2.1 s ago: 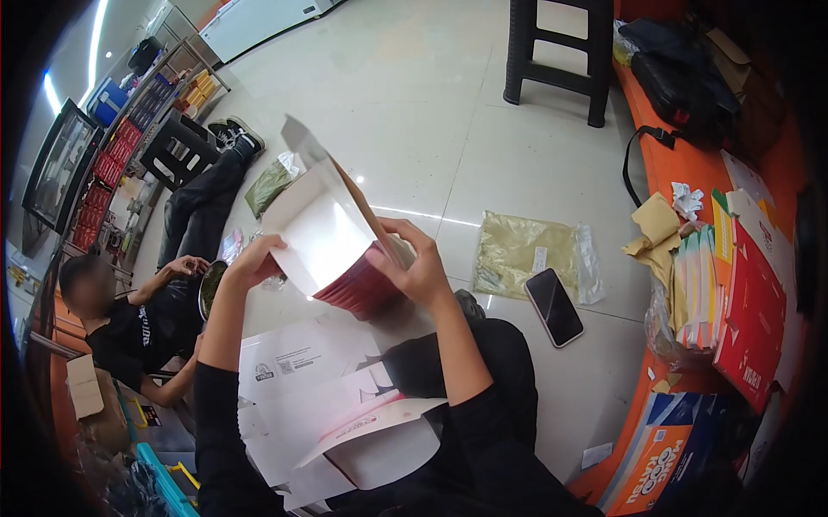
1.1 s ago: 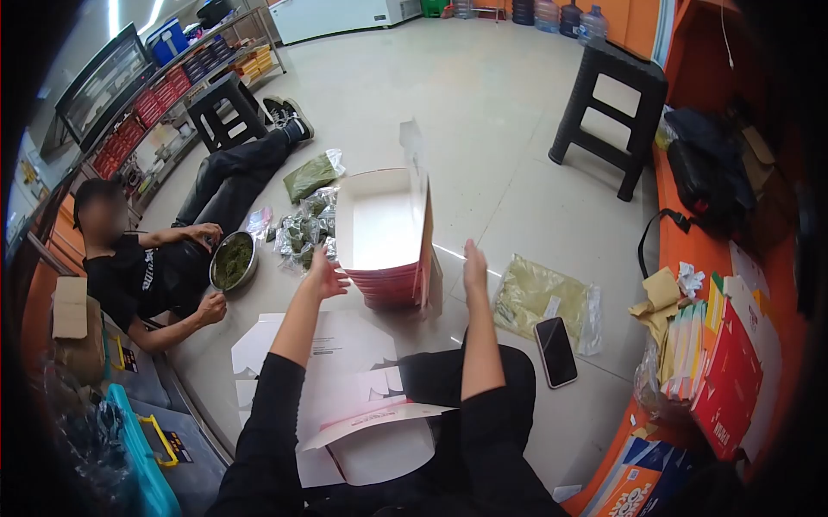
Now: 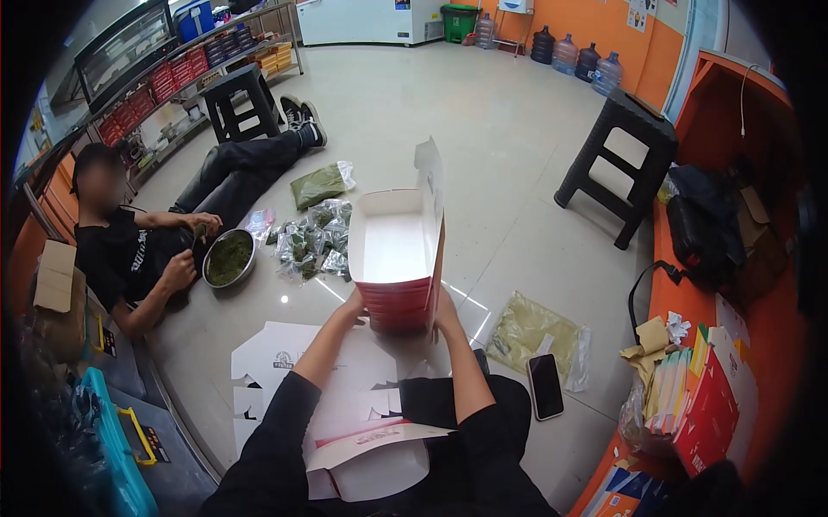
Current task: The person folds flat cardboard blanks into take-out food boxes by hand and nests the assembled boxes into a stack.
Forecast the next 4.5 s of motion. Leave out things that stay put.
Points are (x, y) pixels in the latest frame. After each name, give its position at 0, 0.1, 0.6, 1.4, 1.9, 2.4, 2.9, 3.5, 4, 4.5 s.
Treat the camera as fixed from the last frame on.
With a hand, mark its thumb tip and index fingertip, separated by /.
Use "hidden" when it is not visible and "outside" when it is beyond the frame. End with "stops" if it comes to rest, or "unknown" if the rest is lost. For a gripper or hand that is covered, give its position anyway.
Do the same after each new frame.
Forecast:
stack of nested red take-out boxes: (397, 258) (397, 262) (401, 264) (384, 260) (382, 251) (380, 250) (402, 250) (454, 219) (454, 222) (403, 251)
left hand: (370, 272)/(380, 289) (369, 273)/(379, 287) (360, 276)/(375, 296) (358, 275)/(371, 281) (364, 271)/(374, 278) (354, 268)/(374, 275) (365, 258)/(379, 273) (412, 322)/(392, 267) (414, 305)/(394, 246) (399, 309)/(384, 271)
right hand: (431, 272)/(423, 272) (440, 271)/(435, 270) (451, 266)/(431, 268) (438, 263)/(417, 280) (434, 263)/(426, 279) (432, 262)/(425, 277) (450, 256)/(427, 269) (515, 271)/(482, 245) (505, 268)/(478, 239) (419, 279)/(437, 274)

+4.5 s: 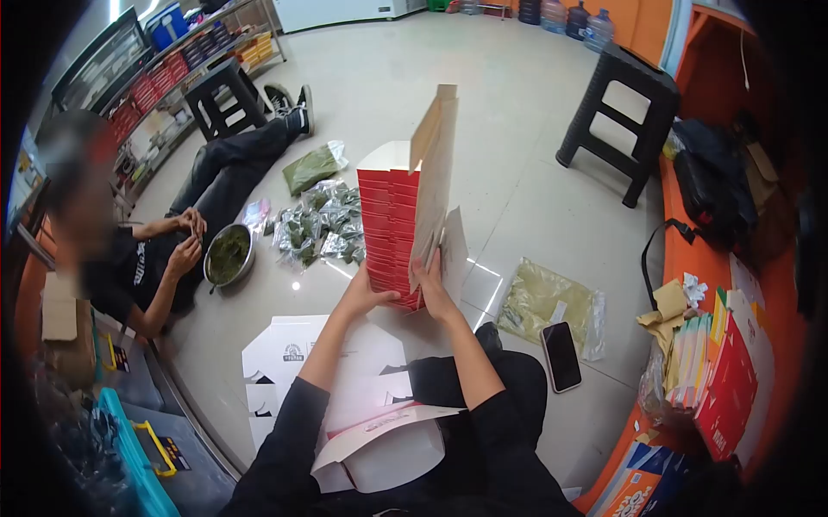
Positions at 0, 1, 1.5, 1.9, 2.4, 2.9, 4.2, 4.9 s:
stack of nested red take-out boxes: (399, 226) (416, 216) (421, 214) (425, 215) (446, 225) (435, 224) (192, 238) (210, 403)
left hand: (399, 288)/(381, 250) (398, 231)/(372, 215) (403, 231)/(371, 216) (405, 240)/(373, 225) (427, 273)/(391, 257) (402, 290)/(366, 257) (192, 428)/(171, 416) (272, 460)/(249, 457)
right hand: (416, 255)/(438, 248) (414, 302)/(424, 287) (415, 297)/(432, 286) (419, 298)/(433, 284) (435, 296)/(447, 281) (445, 288)/(480, 280) (144, 190)/(155, 178) (124, 383)/(130, 369)

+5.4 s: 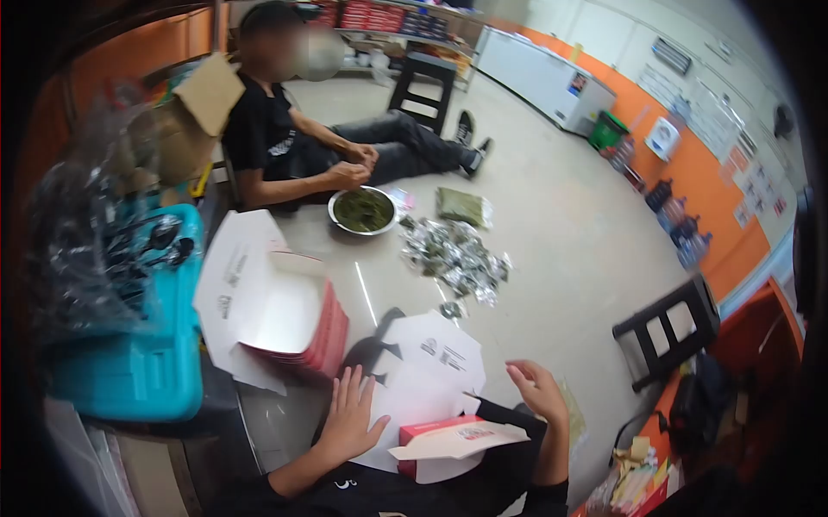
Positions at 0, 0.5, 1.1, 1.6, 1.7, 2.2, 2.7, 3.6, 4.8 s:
stack of nested red take-out boxes: (287, 314) (287, 314) (287, 314) (308, 352) (302, 359) (312, 345) stops
folded red and white take-out box: (446, 446) (453, 440) (433, 348) (282, 291) (284, 293) (281, 296) (279, 301) (294, 311) (290, 317)
left hand: (389, 417)/(366, 374) (436, 435)/(433, 409) (307, 369)/(276, 336) (297, 385)/(272, 352) (300, 386)/(272, 352) (307, 388)/(278, 350) (304, 390)/(272, 349) (279, 374)/(284, 369) (340, 283)/(345, 278)
right hand: (514, 367)/(509, 363) (498, 446)/(506, 433) (482, 340)/(477, 330) (321, 239)/(323, 238) (316, 244)/(317, 242) (310, 236)/(310, 232) (317, 257)/(325, 257) (358, 270)/(340, 268) (361, 288)/(356, 286)

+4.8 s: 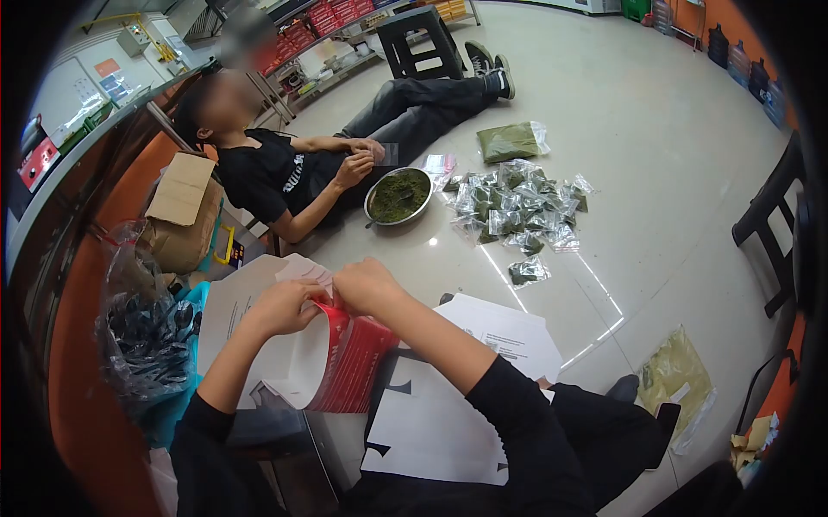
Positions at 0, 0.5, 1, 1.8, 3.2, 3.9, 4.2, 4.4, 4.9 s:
folded red and white take-out box: (295, 349) (291, 350) (294, 350) (290, 350) (288, 334) (283, 337) (290, 346) stops
red and white cardboard box blank: (440, 407) (440, 407) (440, 407) (440, 407) (440, 407) (440, 407) (440, 407) (463, 404) (489, 380)
left hand: (315, 309)/(322, 301) (304, 315)/(320, 298) (311, 320)/(325, 307) (320, 312)/(325, 293) (314, 373)/(311, 333) (311, 376)/(309, 335) (305, 375)/(288, 346) (382, 426)/(351, 383) (417, 440)/(382, 404)
right hand: (351, 302)/(345, 301) (345, 321)/(343, 311) (351, 331)/(337, 308) (327, 304)/(326, 304) (669, 350)/(666, 350) (653, 357)/(651, 357) (630, 376)/(624, 377) (541, 428)/(548, 435) (530, 447)/(550, 432)

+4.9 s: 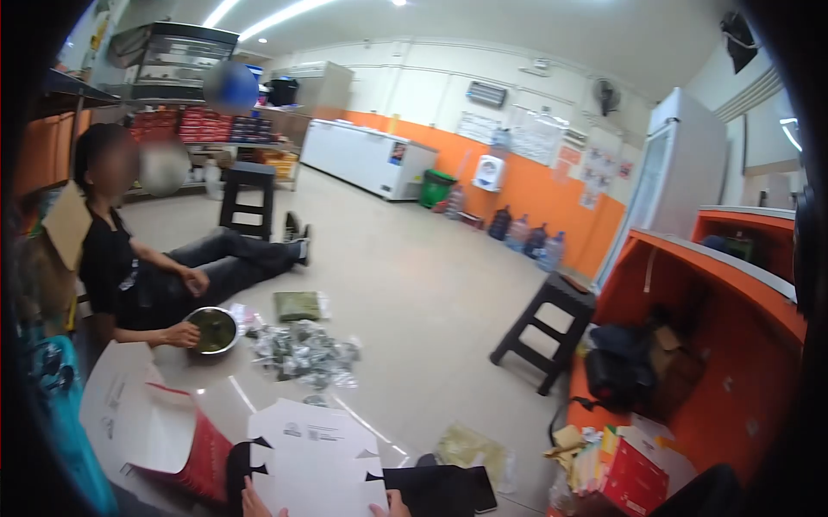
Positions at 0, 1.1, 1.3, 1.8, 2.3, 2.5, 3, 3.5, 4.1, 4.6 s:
red and white cardboard box blank: (317, 468) (351, 484) (355, 481) (363, 468) (348, 457) (324, 442) (330, 458) (338, 468) (327, 475) (336, 476)
left hand: (286, 511)/(247, 483) (302, 511)/(279, 486) (296, 512)/(275, 485) (293, 497)/(284, 476) (299, 508)/(291, 486) (277, 495)/(259, 465) (299, 508)/(290, 488) (310, 507)/(320, 515) (273, 490)/(299, 511) (296, 495)/(306, 516)
right hand: (375, 504)/(384, 491) (400, 516)/(416, 500) (408, 514)/(420, 503) (410, 509)/(415, 501) (373, 504)/(381, 493) (359, 504)/(367, 492) (371, 509)/(375, 498) (391, 500)/(390, 501) (387, 497)/(384, 508) (395, 491)/(395, 513)

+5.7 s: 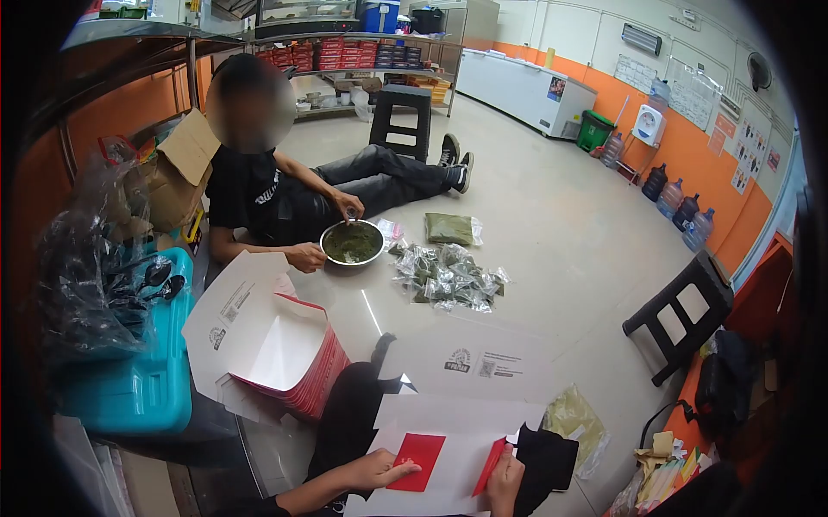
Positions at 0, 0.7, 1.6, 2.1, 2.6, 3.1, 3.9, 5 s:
red and white cardboard box blank: (455, 427) (440, 423) (447, 382) (496, 397) (481, 419) (479, 415) (507, 394) (487, 453)
left hand: (415, 465)/(415, 471) (405, 443)/(410, 454) (395, 406)/(407, 421) (446, 417)/(450, 381) (474, 436)/(471, 401) (482, 456)/(475, 414) (509, 467)/(519, 442) (469, 483)/(488, 469)
right hand: (510, 442)/(493, 464) (496, 442)/(485, 459) (527, 446)/(533, 431) (514, 450)/(520, 436) (492, 474)/(500, 469) (497, 474)/(502, 460) (507, 488)/(526, 450) (487, 479)/(505, 466)

